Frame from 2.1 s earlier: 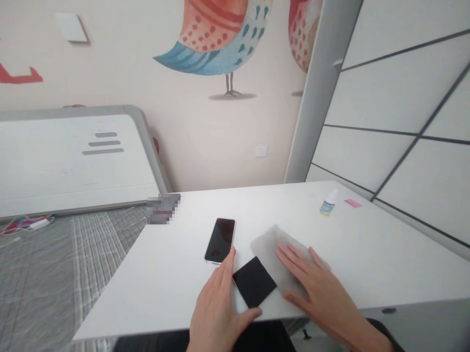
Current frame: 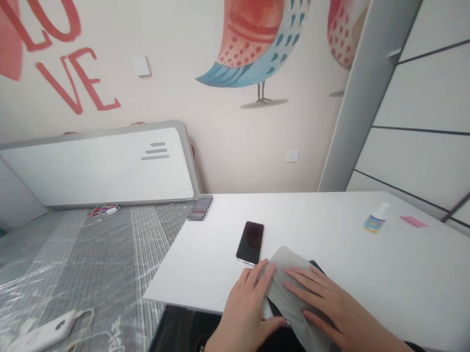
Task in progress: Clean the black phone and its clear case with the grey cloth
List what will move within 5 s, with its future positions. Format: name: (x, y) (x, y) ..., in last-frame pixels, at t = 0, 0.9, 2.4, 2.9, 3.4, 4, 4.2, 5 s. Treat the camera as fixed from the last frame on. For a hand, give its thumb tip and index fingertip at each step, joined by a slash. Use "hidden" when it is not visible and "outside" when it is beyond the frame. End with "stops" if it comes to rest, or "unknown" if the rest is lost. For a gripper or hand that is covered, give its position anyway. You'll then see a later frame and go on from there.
black phone with lilac back: (294, 291) (264, 310) (300, 298) (293, 289) (289, 286) stops
clear phone case: hidden hidden (300, 302) (293, 291) (289, 288) stops
grey cloth: (295, 292) (247, 327) (222, 256) stops
black smartphone: (250, 242) (250, 242) (229, 232) stops
left hand: (278, 328)/(275, 267) (222, 340)/(243, 321) (224, 282)/(230, 253) (272, 289)/(268, 278) (275, 287)/(268, 278) stops
right hand: (301, 311)/(281, 285) (259, 335)/(235, 312) (331, 332)/(325, 335) (317, 286)/(321, 281) (311, 282)/(316, 273) (312, 277)/(301, 256) (312, 278)/(301, 259) (313, 279)/(316, 280)

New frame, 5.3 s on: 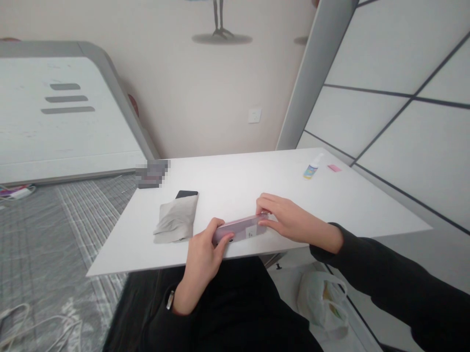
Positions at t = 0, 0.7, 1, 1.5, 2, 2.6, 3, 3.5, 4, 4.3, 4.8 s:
black phone with lilac back: (241, 230) (242, 229) (244, 231) (242, 228) (240, 225) (245, 226) (247, 228) (249, 221) (252, 226) stops
clear phone case: (241, 231) (242, 230) (244, 232) (242, 229) (240, 228) (245, 229) (247, 230) (248, 230) (251, 239) (252, 240) (252, 244)
left hand: (230, 232)/(225, 230) (231, 234)/(228, 232) (233, 237)/(229, 235) (231, 234)/(228, 234) (231, 229)/(224, 226) (233, 230)/(231, 222) (233, 227)/(233, 218) (224, 214)/(234, 213) (239, 228)/(249, 231) (239, 232)/(251, 223) (239, 240)/(249, 222)
right hand: (260, 221)/(261, 220) (260, 224)/(263, 219) (261, 226)/(265, 223) (259, 220)/(259, 218) (257, 217)/(258, 222) (268, 219)/(267, 225) (272, 206)/(254, 204) (246, 245)/(238, 205) (250, 251)/(238, 208) (251, 244)/(240, 206) (254, 243)/(241, 205)

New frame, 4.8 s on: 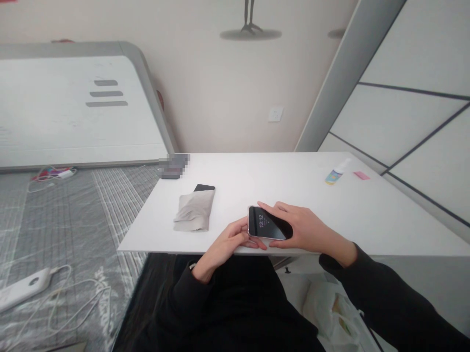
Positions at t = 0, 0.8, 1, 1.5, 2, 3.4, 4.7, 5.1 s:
black phone with lilac back: (269, 224) (267, 227) (268, 226) (271, 228) (274, 217) (292, 196) (298, 199) (298, 199)
clear phone case: (266, 242) (264, 243) (264, 242) (268, 244) (267, 234) (253, 229) (250, 226) (248, 227)
grey cloth: (194, 211) (194, 211) (194, 211) (194, 211) (194, 211) (208, 205) (272, 218) (256, 227)
left hand: (254, 236)/(265, 220) (257, 241)/(268, 229) (257, 241)/(267, 228) (258, 243)/(266, 231) (252, 230)/(255, 221) (202, 207)/(205, 196) (256, 257)/(246, 236) (254, 250)/(244, 230)
right hand: (268, 241)/(257, 203) (269, 242)/(256, 206) (270, 243)/(255, 207) (270, 246)/(255, 212) (280, 225)/(262, 217) (283, 196)/(288, 183) (263, 231)/(258, 228) (245, 271)/(241, 247)

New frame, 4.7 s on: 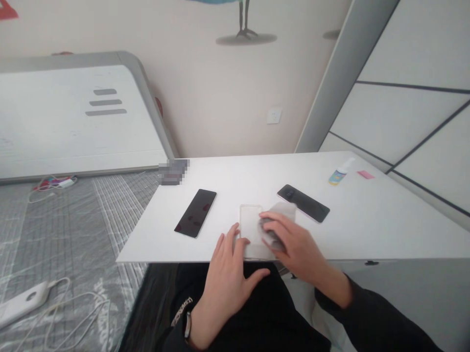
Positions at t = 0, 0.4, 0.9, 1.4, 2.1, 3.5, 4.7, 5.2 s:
grey cloth: (276, 224) (260, 233) (256, 233) (250, 233) (260, 216) (254, 235) (258, 216) (258, 235)
left hand: (261, 265)/(250, 243) (258, 257)/(248, 236) (249, 259)/(244, 225) (247, 257)/(240, 225) (247, 255)/(240, 223) (250, 255)/(240, 219) (254, 254)/(241, 220) (255, 255)/(241, 222)
right hand: (268, 238)/(262, 234) (250, 282)/(244, 255) (247, 261)/(241, 238) (244, 267)/(239, 238) (245, 255)/(243, 232) (241, 288)/(239, 242) (247, 256)/(244, 225) (251, 267)/(243, 235)

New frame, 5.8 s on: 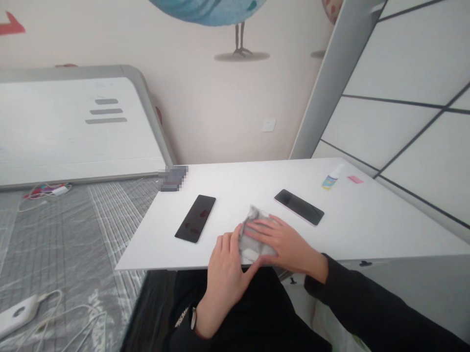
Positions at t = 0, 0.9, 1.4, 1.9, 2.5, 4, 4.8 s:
grey cloth: (257, 232) (257, 224) (257, 221) (253, 222) (255, 234) (255, 218) (257, 221)
right hand: (250, 275)/(240, 238) (251, 274)/(240, 232) (252, 252)/(247, 231) (246, 251)/(245, 228) (246, 263)/(240, 242) (245, 252)/(245, 223) (247, 259)/(242, 230)

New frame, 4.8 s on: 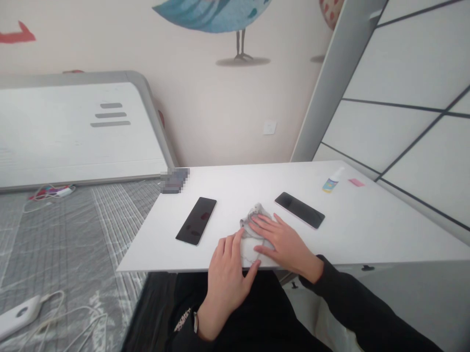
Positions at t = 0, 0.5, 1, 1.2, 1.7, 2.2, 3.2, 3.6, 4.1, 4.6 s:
grey cloth: (258, 223) (253, 238) (259, 219) (257, 220) (256, 219) (253, 225) (255, 229) (256, 222) (255, 250) (264, 226)
right hand: (248, 261)/(242, 232) (246, 273)/(237, 239) (256, 230)/(251, 223) (257, 226)/(252, 211) (264, 216)/(259, 200) (249, 222)/(244, 220) (254, 232)/(243, 234) (255, 227)/(245, 226) (257, 252)/(251, 256) (268, 226)/(261, 230)

